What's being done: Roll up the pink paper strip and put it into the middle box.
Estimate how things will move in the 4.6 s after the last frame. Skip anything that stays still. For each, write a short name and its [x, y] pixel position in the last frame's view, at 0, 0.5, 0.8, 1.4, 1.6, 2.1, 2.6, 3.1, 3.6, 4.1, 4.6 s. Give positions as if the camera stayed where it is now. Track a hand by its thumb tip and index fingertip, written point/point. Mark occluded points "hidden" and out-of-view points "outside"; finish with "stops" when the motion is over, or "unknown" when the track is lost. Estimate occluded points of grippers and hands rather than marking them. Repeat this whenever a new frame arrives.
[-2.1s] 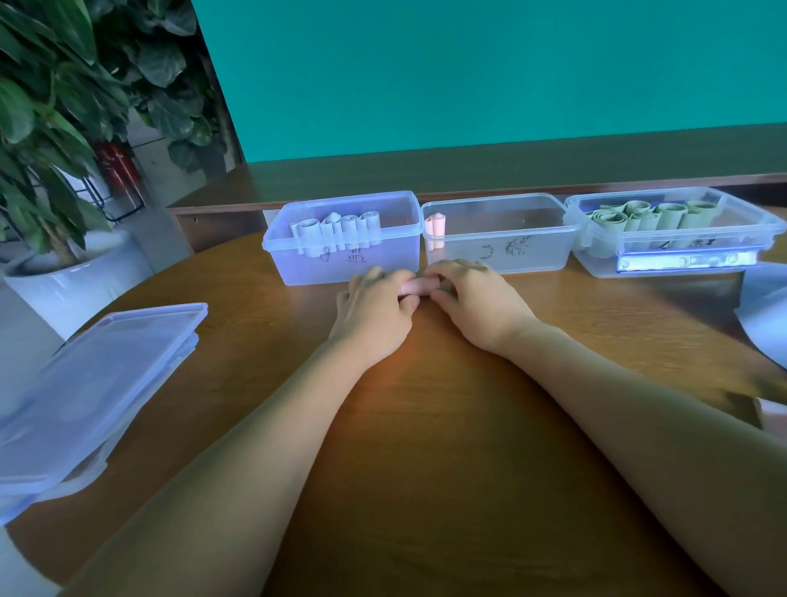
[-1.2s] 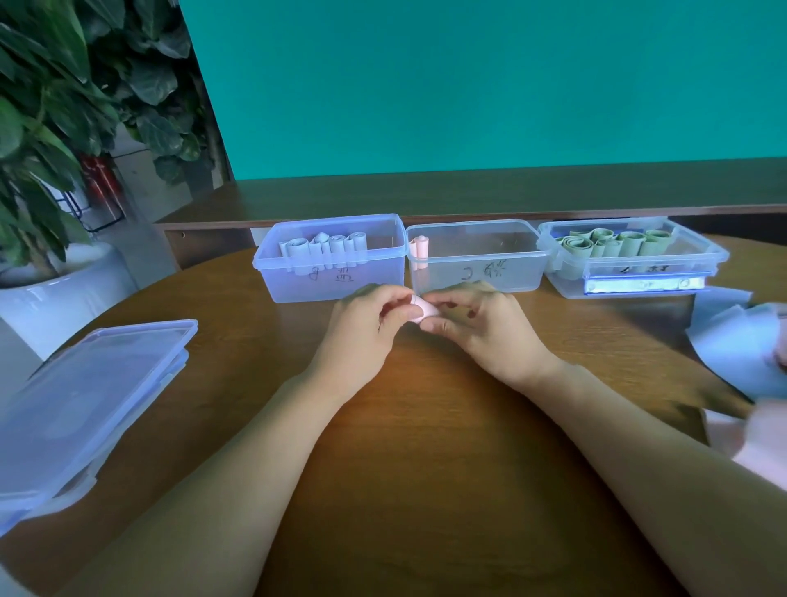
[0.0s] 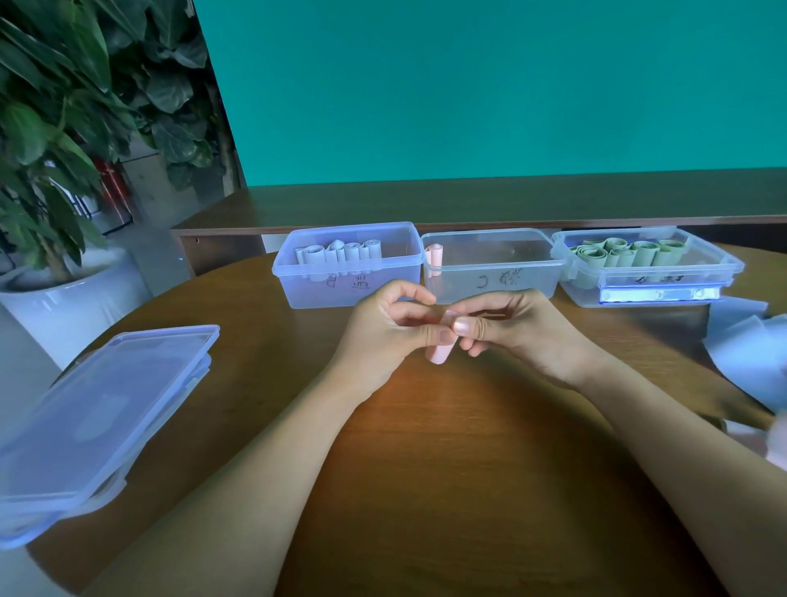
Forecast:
pink paper strip: [444, 341] [483, 234] [470, 242] [456, 237] [450, 230] [454, 250] [454, 253] [470, 240] [454, 259] stops
left hand: [454, 334]/[434, 302] [454, 285]/[434, 262] [454, 270]/[436, 249] [442, 251]/[434, 235] [456, 245]/[441, 230] [450, 258]/[441, 241] [458, 261]/[449, 242] [450, 270]/[437, 251] [451, 271]/[438, 258] stops
right hand: [460, 325]/[446, 316] [494, 214]/[489, 221] [477, 229]/[473, 238] [454, 215]/[478, 231] [448, 205]/[465, 226] [453, 223]/[467, 244] [473, 251]/[464, 237] [475, 230]/[476, 228] [459, 251]/[454, 247] [452, 248]/[451, 244] [449, 244]/[448, 243]

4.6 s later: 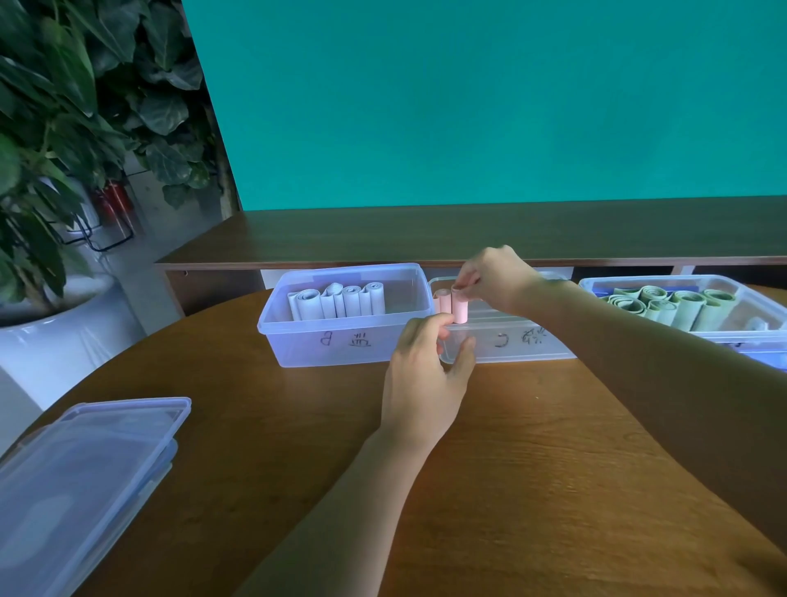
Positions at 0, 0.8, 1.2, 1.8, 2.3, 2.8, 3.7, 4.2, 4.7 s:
pink paper strip: outside outside outside outside outside hidden outside outside [477, 560]
left hand: [473, 337]/[452, 315] [465, 337]/[447, 319] [552, 421]/[518, 375] outside outside unknown
right hand: [461, 291]/[460, 289] [489, 296]/[486, 280] [612, 377]/[611, 359] outside outside unknown

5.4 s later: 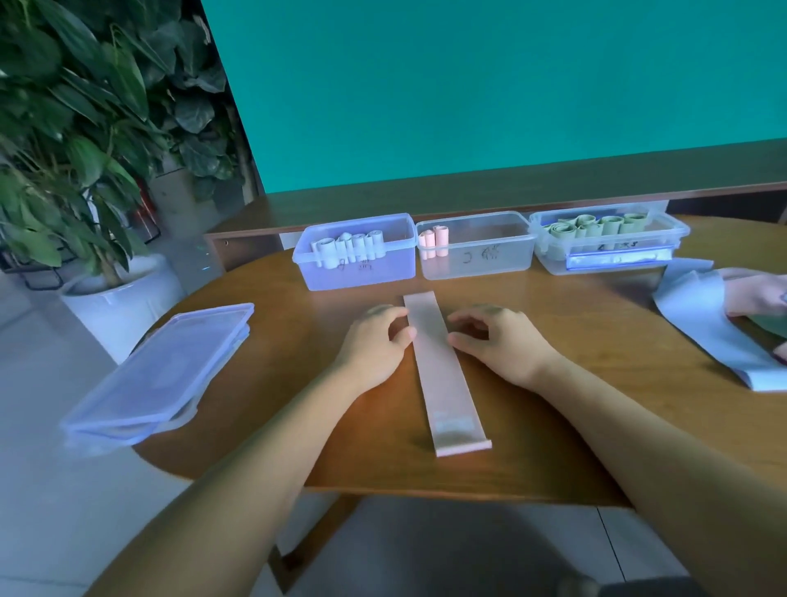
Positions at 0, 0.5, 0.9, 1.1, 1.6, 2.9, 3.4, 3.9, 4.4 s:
left hand: [409, 324]/[405, 305] [458, 459]/[451, 430] [446, 444]/[440, 439] [442, 438]/[432, 441] [452, 446]/[457, 423] [458, 458]/[455, 449] [455, 440]/[452, 443] [460, 442]/[451, 443] [450, 438]/[449, 431]
right hand: [450, 334]/[447, 319] [474, 446]/[469, 430] [475, 449]/[473, 444] [470, 441]/[480, 444] [473, 448]/[478, 446] [479, 460]/[468, 458] [474, 445]/[462, 443] [469, 438]/[471, 437] [467, 425]/[474, 428]

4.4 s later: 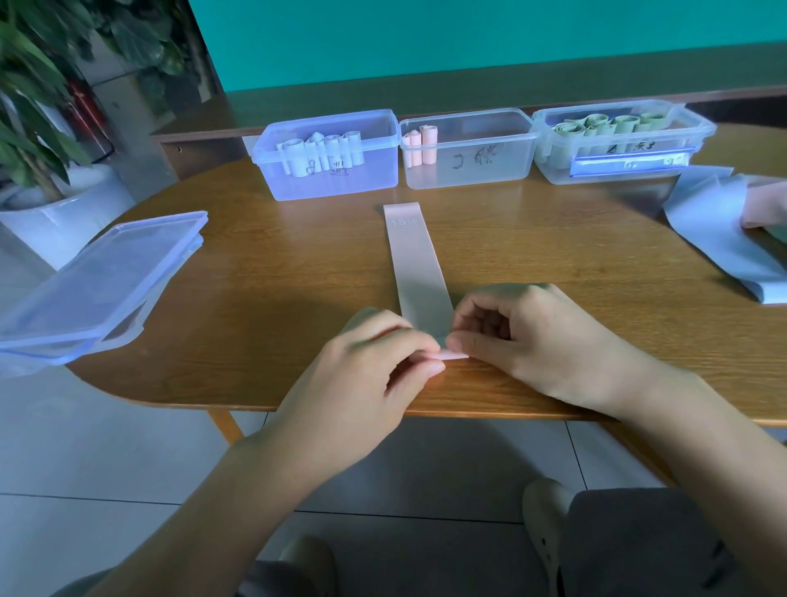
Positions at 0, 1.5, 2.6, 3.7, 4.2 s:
pink paper strip: [418, 278] [412, 264] [411, 256] [411, 244] [410, 239]
left hand: [431, 355]/[430, 348] [418, 332]/[427, 312] [413, 306]/[420, 290] [408, 276]/[420, 263] [403, 265]/[415, 245]
right hand: [450, 342]/[458, 344] [450, 319]/[436, 313] [443, 313]/[419, 297] [444, 290]/[420, 268] [439, 274]/[420, 253]

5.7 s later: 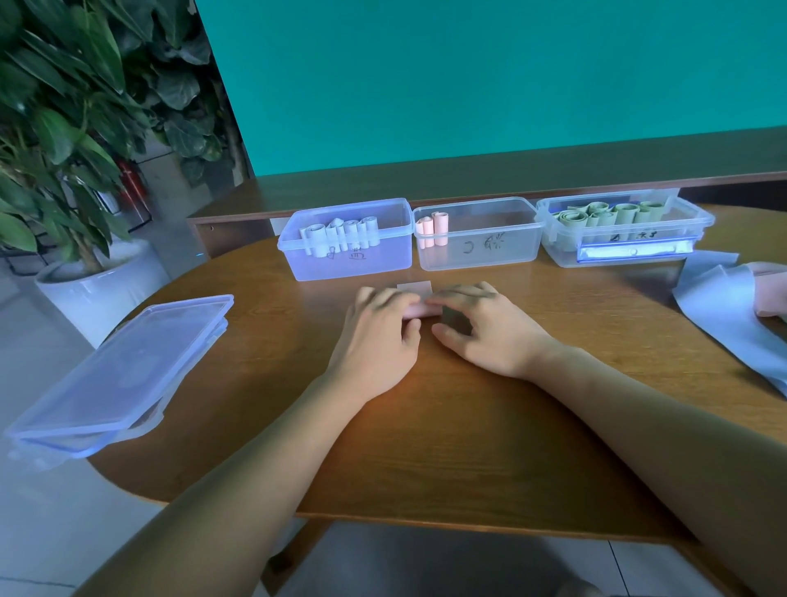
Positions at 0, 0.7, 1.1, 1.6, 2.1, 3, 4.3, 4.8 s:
pink paper strip: [421, 304] [420, 295] [416, 287] [414, 278] [417, 267] [470, 203] [454, 227] [455, 226]
left hand: [412, 318]/[422, 297] [411, 303]/[432, 289] [411, 294]/[415, 271] [414, 282]/[412, 261] [416, 271]/[414, 271] [443, 238]/[428, 216] stops
right hand: [438, 326]/[426, 303] [433, 311]/[417, 284] [432, 301]/[419, 277] [425, 282]/[415, 265] [431, 268]/[422, 259] [484, 189]/[472, 207] [459, 214]/[460, 208] [461, 219]/[460, 209]

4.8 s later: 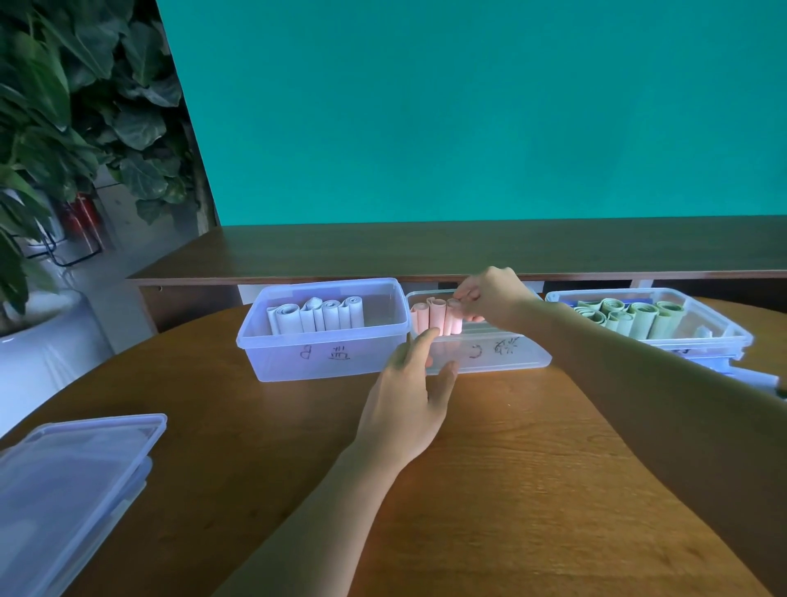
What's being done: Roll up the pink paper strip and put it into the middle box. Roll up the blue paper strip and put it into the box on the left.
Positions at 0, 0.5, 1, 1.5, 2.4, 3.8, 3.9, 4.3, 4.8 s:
blue paper strip: [753, 423] [753, 423] [753, 423] [743, 441] [731, 468] [474, 563] [471, 567] [465, 578] [449, 509]
left hand: [455, 358]/[435, 319] [453, 356]/[435, 313] [547, 422]/[522, 377] outside outside [493, 510]/[492, 507] [480, 483]/[480, 481] [444, 425]/[449, 417] [424, 405]/[420, 376]
right hand: [461, 309]/[459, 296] [493, 297]/[479, 297] [635, 416]/[637, 427] outside outside [537, 531]/[535, 515] [519, 505]/[519, 492] [477, 440]/[484, 443] [464, 407]/[470, 393]

